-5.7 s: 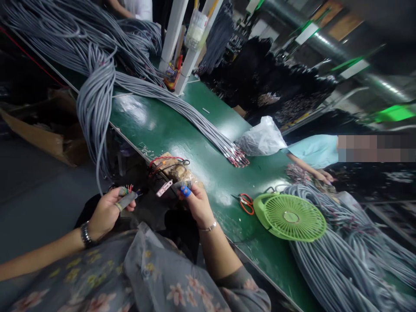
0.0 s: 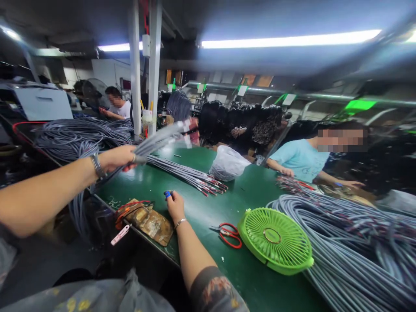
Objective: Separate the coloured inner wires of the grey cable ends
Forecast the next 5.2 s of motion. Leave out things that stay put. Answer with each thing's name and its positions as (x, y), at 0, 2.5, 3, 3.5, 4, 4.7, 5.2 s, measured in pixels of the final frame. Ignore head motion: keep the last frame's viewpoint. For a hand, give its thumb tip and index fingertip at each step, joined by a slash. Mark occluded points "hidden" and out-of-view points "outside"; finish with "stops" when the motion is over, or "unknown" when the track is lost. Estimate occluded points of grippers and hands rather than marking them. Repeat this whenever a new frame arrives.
bunch of grey cables with coloured wire ends: (140, 152) (73, 245) (67, 282) (70, 289) (79, 275) (89, 262) (96, 255)
right hand: (165, 193)/(165, 199) (50, 239)/(78, 218) (52, 290)/(68, 292) (67, 299)/(82, 272) (70, 270)/(79, 268) (99, 248)/(112, 253) (104, 254)/(116, 259)

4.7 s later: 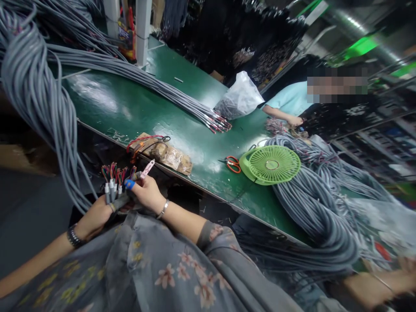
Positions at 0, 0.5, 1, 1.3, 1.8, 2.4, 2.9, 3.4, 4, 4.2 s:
bunch of grey cables with coloured wire ends: (110, 196) (115, 190) (120, 191) (114, 190) (104, 188) (106, 188) (107, 183) (118, 179) stops
left hand: (135, 201)/(127, 203) (138, 193)/(127, 203) (138, 198)/(133, 205) (136, 195)/(130, 200) (133, 191)/(126, 194) (135, 192)/(124, 194) (136, 191)/(128, 194) (142, 191)/(135, 191) (142, 192)/(136, 194) (145, 192)/(137, 197)
right hand: (116, 184)/(128, 185) (125, 188)/(135, 189) (125, 190)/(138, 190) (131, 188)/(136, 189) (135, 186)/(140, 189) (127, 187)/(136, 188) (155, 166)/(147, 178) (148, 160)/(145, 172) (150, 153)/(142, 167) (153, 153)/(141, 167)

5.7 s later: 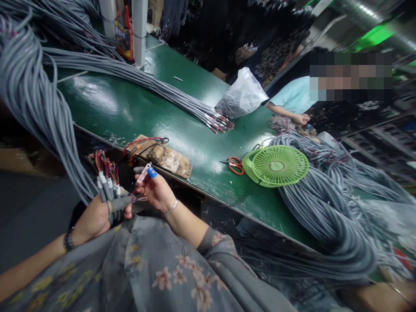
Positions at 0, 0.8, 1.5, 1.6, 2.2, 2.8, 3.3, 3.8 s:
bunch of grey cables with coloured wire ends: (107, 189) (114, 185) (109, 189) (108, 189) (109, 191) (103, 186) (108, 185) (112, 186)
left hand: (133, 202)/(128, 205) (140, 195)/(132, 196) (136, 201)/(128, 202) (136, 200)/(128, 202) (137, 201)/(129, 202) (135, 192)/(127, 193) (139, 192)/(130, 194) (142, 193)/(133, 196)
right hand: (146, 161)/(139, 173) (147, 159)/(140, 171) (147, 164)/(137, 179) (142, 170)/(136, 182) unknown

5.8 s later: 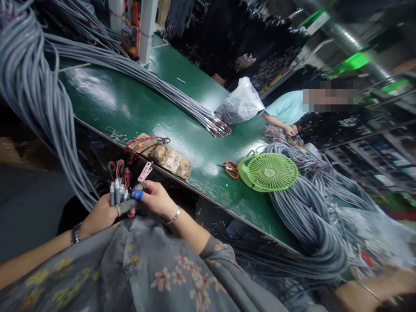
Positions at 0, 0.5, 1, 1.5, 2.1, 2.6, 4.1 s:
bunch of grey cables with coloured wire ends: (116, 194) (109, 186) (114, 181) (115, 182) (113, 181) hidden (114, 188)
left hand: (140, 205)/(133, 211) (136, 196)/(129, 201) (141, 193)/(131, 199) stops
right hand: (126, 197)/(136, 194) (149, 172)/(144, 182) (150, 162)/(143, 174) (147, 159)/(143, 173) (150, 155)/(140, 170) (149, 160)/(140, 171) (129, 190)/(137, 190)

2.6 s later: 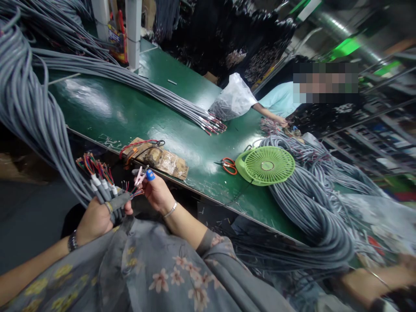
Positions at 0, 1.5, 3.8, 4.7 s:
bunch of grey cables with coloured wire ends: hidden (112, 196) (101, 193) (107, 195)
right hand: (145, 165)/(138, 176) (127, 197)/(135, 196) (129, 191)/(139, 194) (128, 188)/(138, 192)

